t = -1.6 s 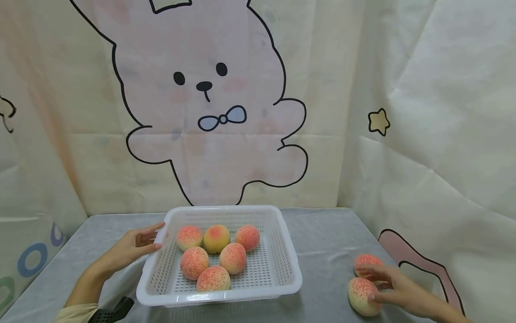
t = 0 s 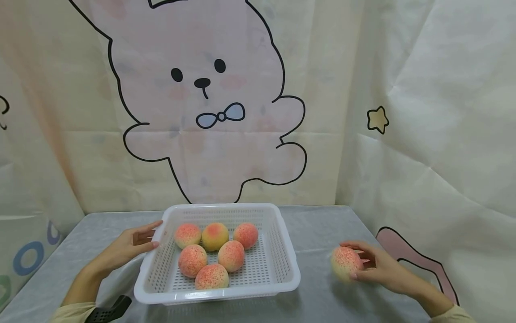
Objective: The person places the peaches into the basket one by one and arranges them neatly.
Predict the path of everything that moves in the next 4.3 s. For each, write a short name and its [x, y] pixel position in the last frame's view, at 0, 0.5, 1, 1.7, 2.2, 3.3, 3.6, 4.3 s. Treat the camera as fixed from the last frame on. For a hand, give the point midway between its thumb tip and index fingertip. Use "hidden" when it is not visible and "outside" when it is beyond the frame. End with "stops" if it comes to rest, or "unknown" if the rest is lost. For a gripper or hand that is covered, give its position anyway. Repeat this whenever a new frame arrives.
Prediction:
pale yellow peach with red speckles: [347, 265] [336, 252] [317, 243] [293, 233] [278, 233] [262, 240] [260, 244] [262, 251]
right hand: [350, 260] [339, 250] [320, 239] [296, 231] [281, 230] [263, 240] [261, 243] [261, 251]

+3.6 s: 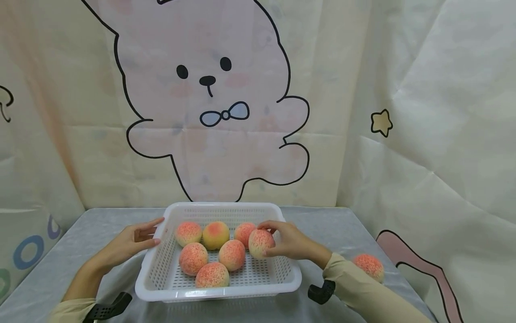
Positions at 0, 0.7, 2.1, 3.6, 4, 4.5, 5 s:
pale yellow peach with red speckles: [261, 244] [263, 251] stops
right hand: [262, 243] [262, 251] [262, 252] [264, 237] [276, 232] [300, 232] [321, 237]

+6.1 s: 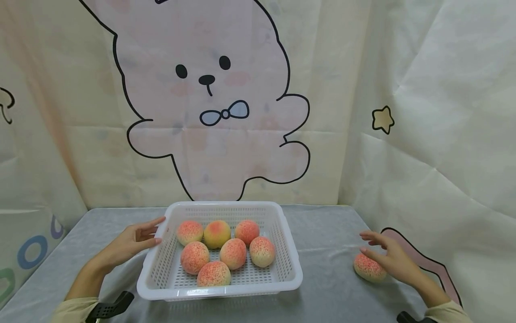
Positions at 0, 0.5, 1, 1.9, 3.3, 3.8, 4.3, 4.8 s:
reddish speckled peach: [370, 267] [370, 267] [370, 267] [370, 266] [349, 250] [335, 245] [324, 240] [309, 235]
right hand: [364, 242] [369, 253] [368, 259] [369, 261] [347, 245] [335, 242] [323, 238] [307, 233]

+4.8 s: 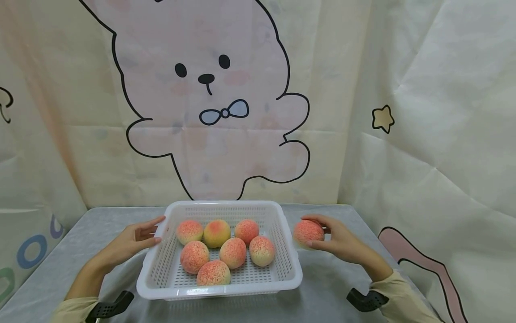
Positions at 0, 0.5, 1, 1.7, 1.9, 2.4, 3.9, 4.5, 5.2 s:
reddish speckled peach: [309, 234] [294, 233] [282, 238] [265, 253] [260, 258] [256, 268] [252, 274] stops
right hand: [307, 232] [292, 233] [279, 236] [262, 253] [257, 260] [252, 271] [259, 245] [271, 230] [281, 223]

